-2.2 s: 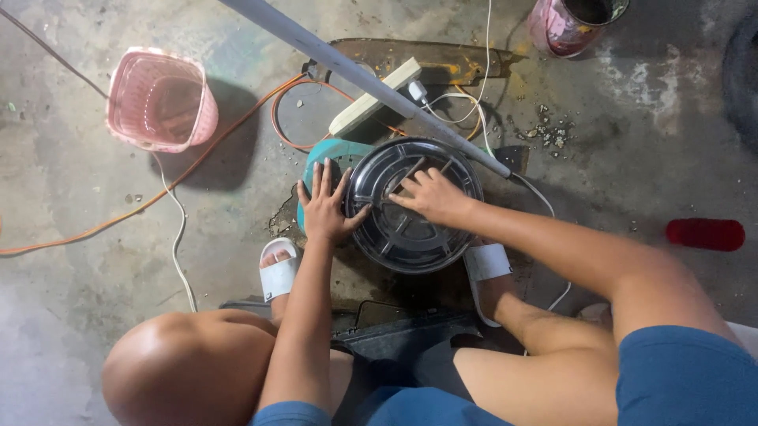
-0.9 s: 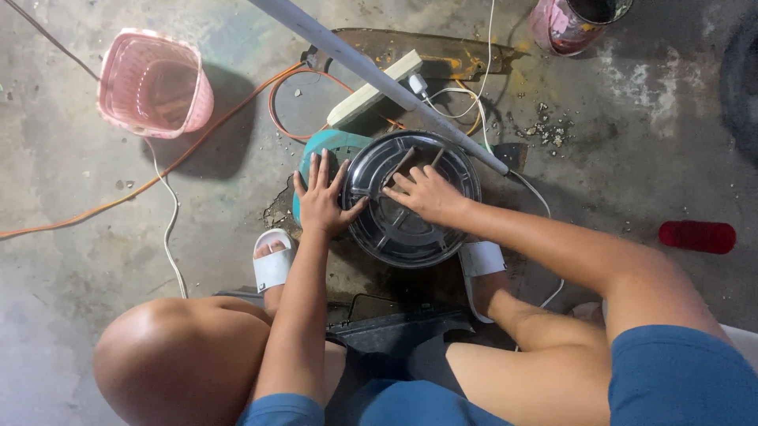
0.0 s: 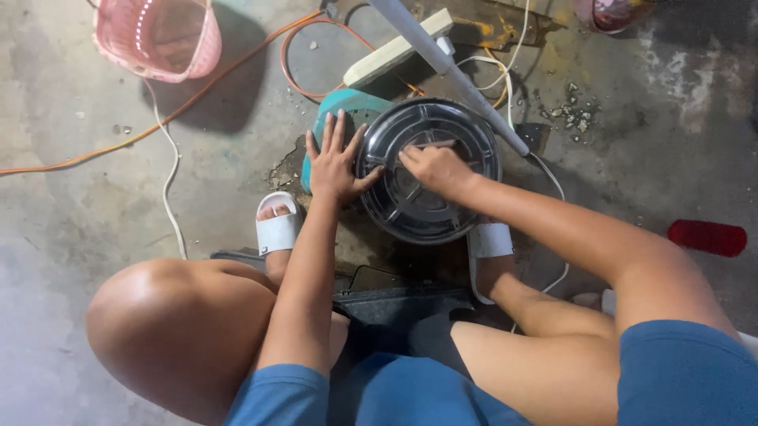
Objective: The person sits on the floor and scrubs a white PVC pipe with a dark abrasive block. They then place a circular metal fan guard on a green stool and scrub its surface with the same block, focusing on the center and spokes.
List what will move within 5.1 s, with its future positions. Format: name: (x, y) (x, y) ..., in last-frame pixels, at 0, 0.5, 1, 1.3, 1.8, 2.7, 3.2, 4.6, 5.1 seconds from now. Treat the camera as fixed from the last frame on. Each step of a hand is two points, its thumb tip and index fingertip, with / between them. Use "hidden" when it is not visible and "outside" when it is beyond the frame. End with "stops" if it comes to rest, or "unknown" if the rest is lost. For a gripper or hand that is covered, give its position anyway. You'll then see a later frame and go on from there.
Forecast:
dark abrasive block: (429, 148) (429, 150) (414, 153) (413, 152) (429, 147) (413, 153) (424, 147) (411, 157) (419, 144)
right hand: (416, 161)/(400, 153) (434, 141)/(426, 141) (420, 145)/(419, 149) (420, 148)/(417, 151) (435, 137)/(432, 142) (420, 145)/(415, 150) (431, 142)/(426, 144) (418, 158)/(410, 163) (412, 157)/(408, 161)

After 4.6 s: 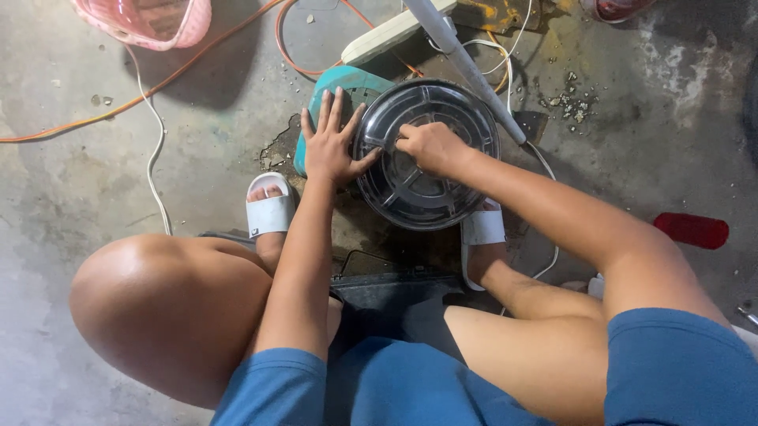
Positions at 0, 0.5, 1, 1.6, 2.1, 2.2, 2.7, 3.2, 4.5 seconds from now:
dark abrasive block: (407, 142) (416, 129) (421, 135) (425, 142) (418, 142) (413, 141) (414, 135) (416, 138) (413, 148)

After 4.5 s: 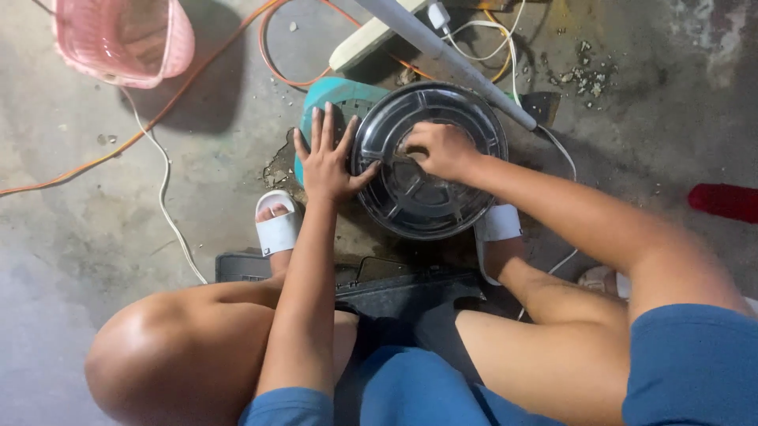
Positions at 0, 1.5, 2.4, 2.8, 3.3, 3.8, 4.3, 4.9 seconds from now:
dark abrasive block: (415, 150) (461, 152) (436, 145) (436, 139) (434, 145) (441, 153) (439, 160) (430, 162)
right hand: (415, 156)/(407, 152) (456, 162)/(450, 154) (430, 150)/(427, 144) (431, 138)/(429, 134) (427, 142)/(428, 136) (445, 161)/(428, 136) (441, 158)/(428, 134) (429, 141)/(426, 128)

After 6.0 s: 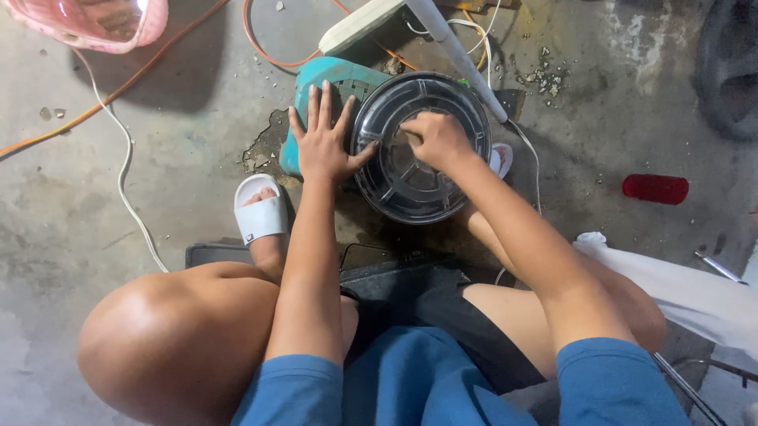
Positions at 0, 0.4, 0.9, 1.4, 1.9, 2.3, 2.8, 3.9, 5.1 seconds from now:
dark abrasive block: (413, 137) (410, 143) (426, 149) (428, 149) (427, 139) (414, 137) (414, 138) (438, 135) (432, 133)
right hand: (413, 135)/(404, 130) (405, 145)/(397, 141) (428, 153)/(415, 147) (426, 151)/(418, 141) (420, 145)/(422, 138) (410, 142)/(407, 136) (413, 144)/(409, 136) (428, 132)/(431, 130) (426, 130)/(430, 128)

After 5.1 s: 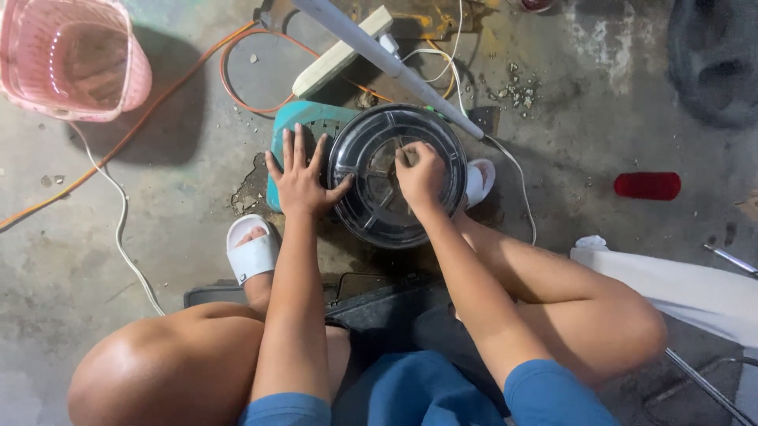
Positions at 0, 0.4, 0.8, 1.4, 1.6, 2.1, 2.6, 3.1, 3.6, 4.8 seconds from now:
dark abrasive block: (407, 157) (404, 156) (404, 163) (398, 160) (396, 166) (391, 162) (391, 158) (384, 164) (381, 166) (397, 169)
right hand: (401, 155)/(405, 153) (400, 155)/(403, 152) (397, 143)/(401, 142) (391, 150)/(394, 142) (392, 163)/(393, 142) (389, 155)/(388, 143) (385, 153)/(385, 146) (378, 162)/(378, 155) (374, 159)/(376, 155) (393, 160)/(392, 158)

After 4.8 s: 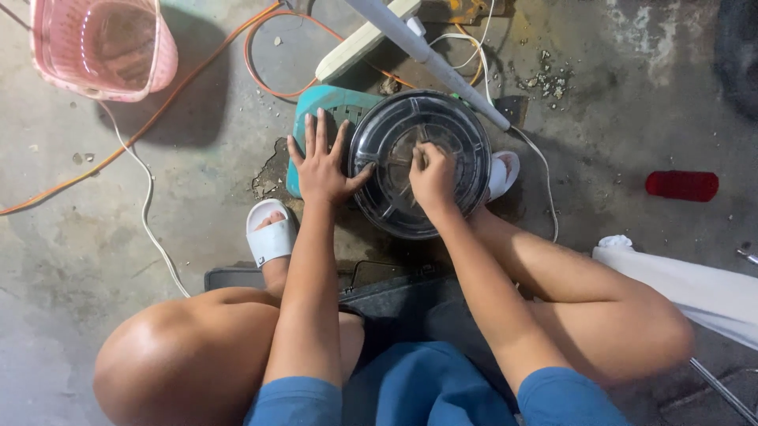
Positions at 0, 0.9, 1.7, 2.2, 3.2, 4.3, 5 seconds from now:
dark abrasive block: (422, 160) (422, 160) (422, 161) (422, 154) (419, 156) (407, 157) (428, 161)
right hand: (418, 150)/(417, 148) (415, 155)/(418, 138) (422, 157)/(416, 138) (421, 144)/(415, 133) (422, 153)/(417, 135) (406, 148)/(397, 137) (431, 157)/(413, 149)

